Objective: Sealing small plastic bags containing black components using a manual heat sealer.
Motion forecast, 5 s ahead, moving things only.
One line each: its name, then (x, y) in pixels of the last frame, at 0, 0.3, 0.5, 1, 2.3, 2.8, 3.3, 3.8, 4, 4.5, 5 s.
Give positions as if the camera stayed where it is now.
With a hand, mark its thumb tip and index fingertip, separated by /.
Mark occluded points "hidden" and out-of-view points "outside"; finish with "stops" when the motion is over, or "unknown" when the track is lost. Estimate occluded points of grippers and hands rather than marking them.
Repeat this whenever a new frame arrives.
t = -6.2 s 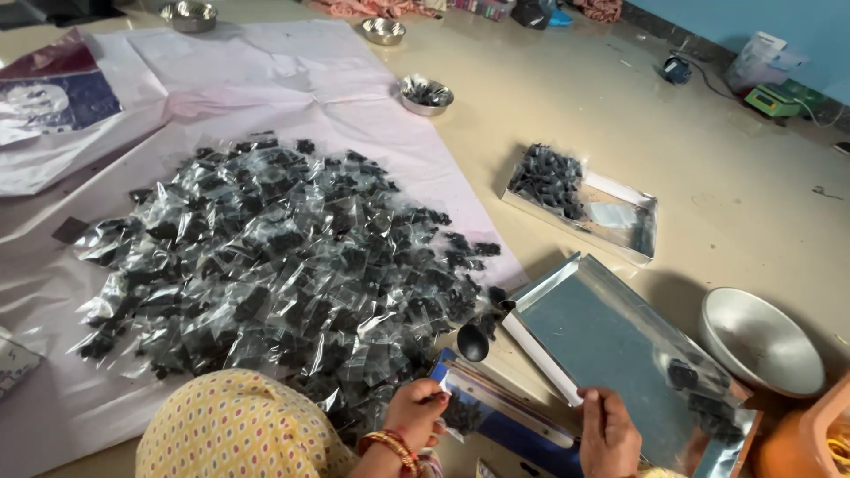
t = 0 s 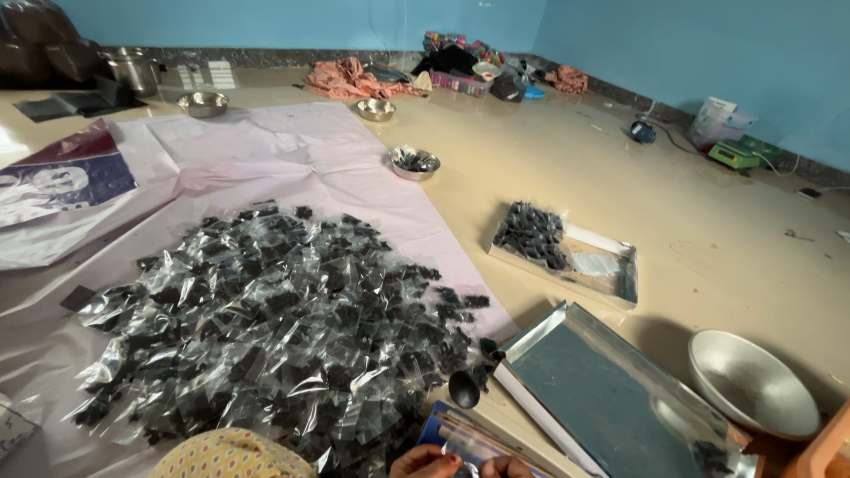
blue manual heat sealer with lever: (498, 436) (498, 436) (498, 436) (478, 439) (510, 438) stops
small clear bag of black components: hidden (462, 459) (464, 456) (473, 460) (468, 464) (440, 466) outside (470, 477) stops

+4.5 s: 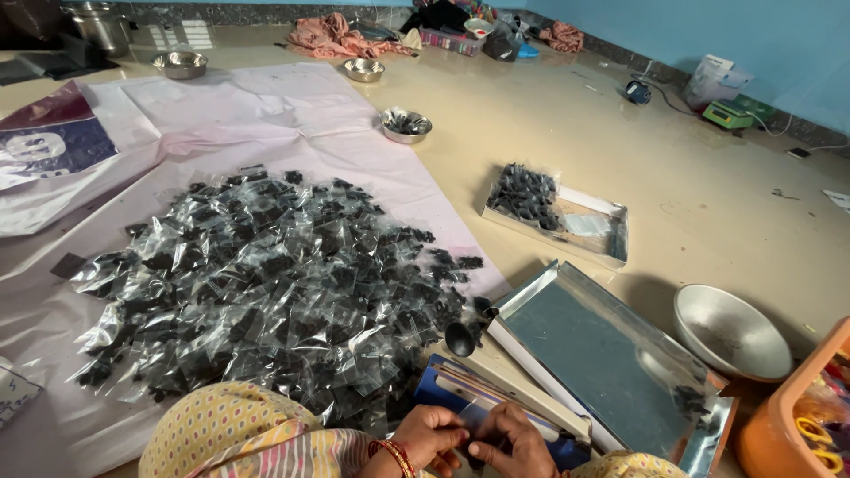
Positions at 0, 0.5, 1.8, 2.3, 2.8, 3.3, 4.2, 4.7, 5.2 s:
blue manual heat sealer with lever: (507, 394) (507, 394) (507, 394) (507, 394) (507, 394) (480, 409) (473, 415) (490, 397) (490, 397)
small clear bag of black components: (471, 438) (472, 436) (473, 438) (471, 434) (474, 421) (472, 421) (472, 421) (474, 434) (437, 441)
left hand: (465, 434)/(468, 433) (460, 423)/(464, 430) (468, 438)/(469, 434) (467, 426)/(467, 432) (464, 406)/(467, 416) (474, 404)/(470, 407) (472, 397)/(469, 408) (470, 415)/(466, 423) (433, 410)/(428, 409)
right hand: (476, 447)/(483, 427) (478, 450)/(488, 446) (477, 458)/(481, 435) (481, 439)/(483, 429) (495, 418)/(509, 398) (433, 326)/(444, 342) (416, 338)/(430, 349) (555, 364)/(546, 367) (479, 439)/(488, 429)

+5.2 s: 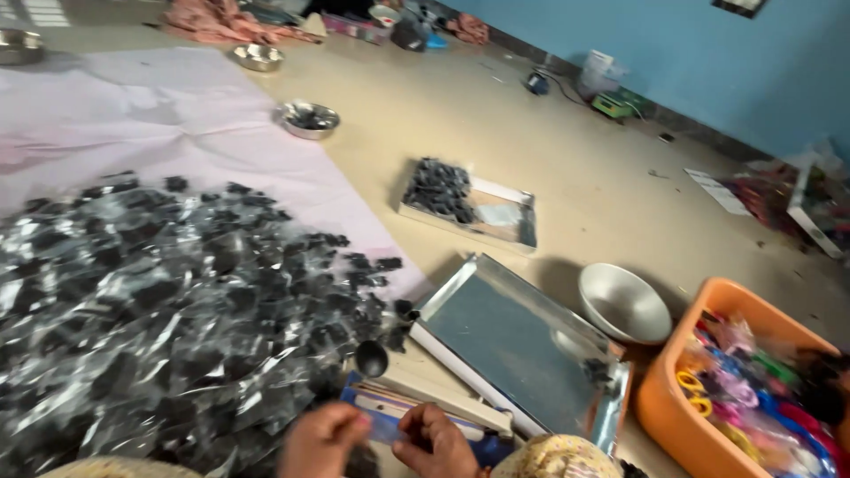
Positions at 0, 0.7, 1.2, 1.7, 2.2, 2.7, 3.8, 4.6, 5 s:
blue manual heat sealer with lever: (428, 398) (428, 398) (428, 398) (428, 398) (428, 398) (428, 398) (428, 398) (405, 417) (417, 424)
small clear bag of black components: (596, 372) (598, 377) (465, 373) (414, 406) (410, 427) (411, 427) (398, 415) (383, 417) (388, 413)
left hand: (359, 417)/(354, 417) (290, 406)/(270, 381) (415, 427)/(418, 411) (409, 421)/(419, 404) (411, 414)/(418, 402) (410, 412)/(416, 412) (394, 406)/(393, 410) stops
right hand: (408, 438)/(416, 426) (607, 370)/(609, 366) (486, 384)/(504, 350) (438, 415)/(439, 378) (435, 422)/(434, 401) (437, 432)/(428, 425) (433, 408)/(439, 408) (344, 343)/(354, 348) (343, 345)/(355, 351)

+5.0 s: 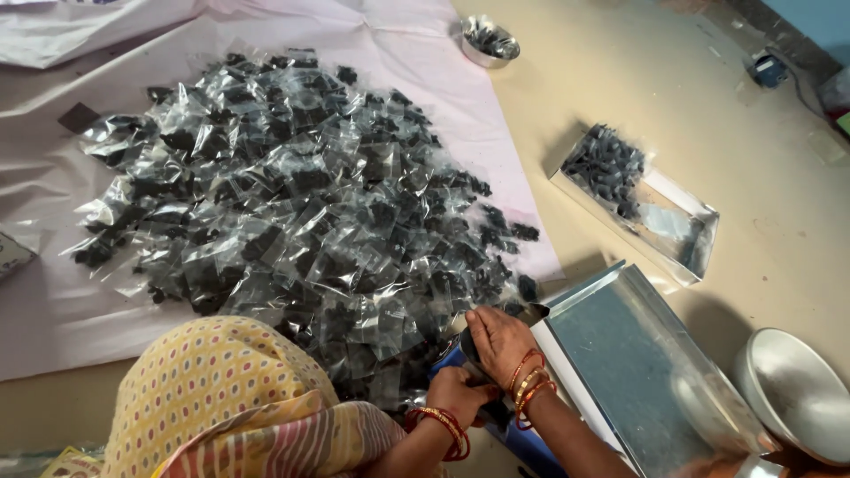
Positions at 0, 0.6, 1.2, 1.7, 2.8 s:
blue manual heat sealer with lever: (507, 418) (537, 394) (537, 394) (537, 394) (510, 414)
small clear bag of black components: (494, 405) (488, 410) (483, 435) (503, 415) (497, 406)
left hand: (497, 388)/(492, 390) (495, 396)/(490, 392) (496, 405)/(495, 402) (503, 410)/(486, 415) (503, 396)/(496, 396)
right hand: (471, 315)/(478, 324) (594, 343)/(590, 338) (513, 415)/(508, 421) (534, 421)/(526, 423) (484, 311)/(492, 325)

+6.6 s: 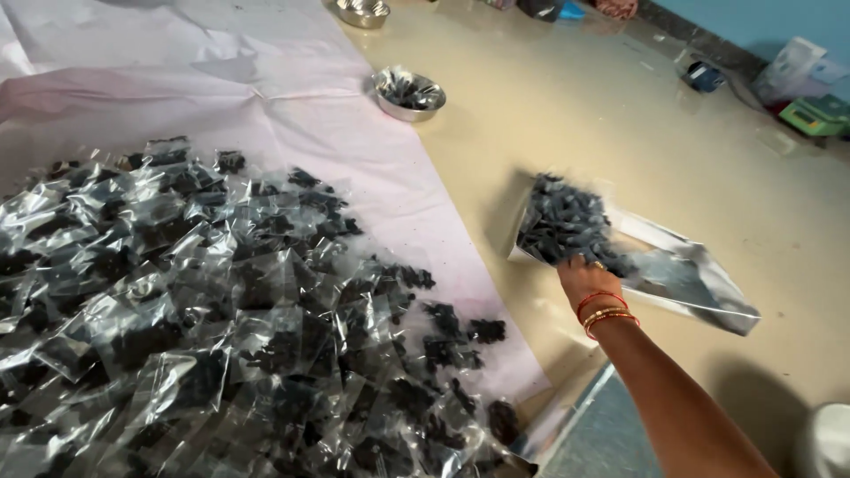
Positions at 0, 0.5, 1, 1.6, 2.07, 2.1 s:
shallow white cardboard box of packets: (627, 255) (681, 383) outside outside stops
right hand: (578, 283)/(570, 270) (639, 471)/(629, 449) unknown

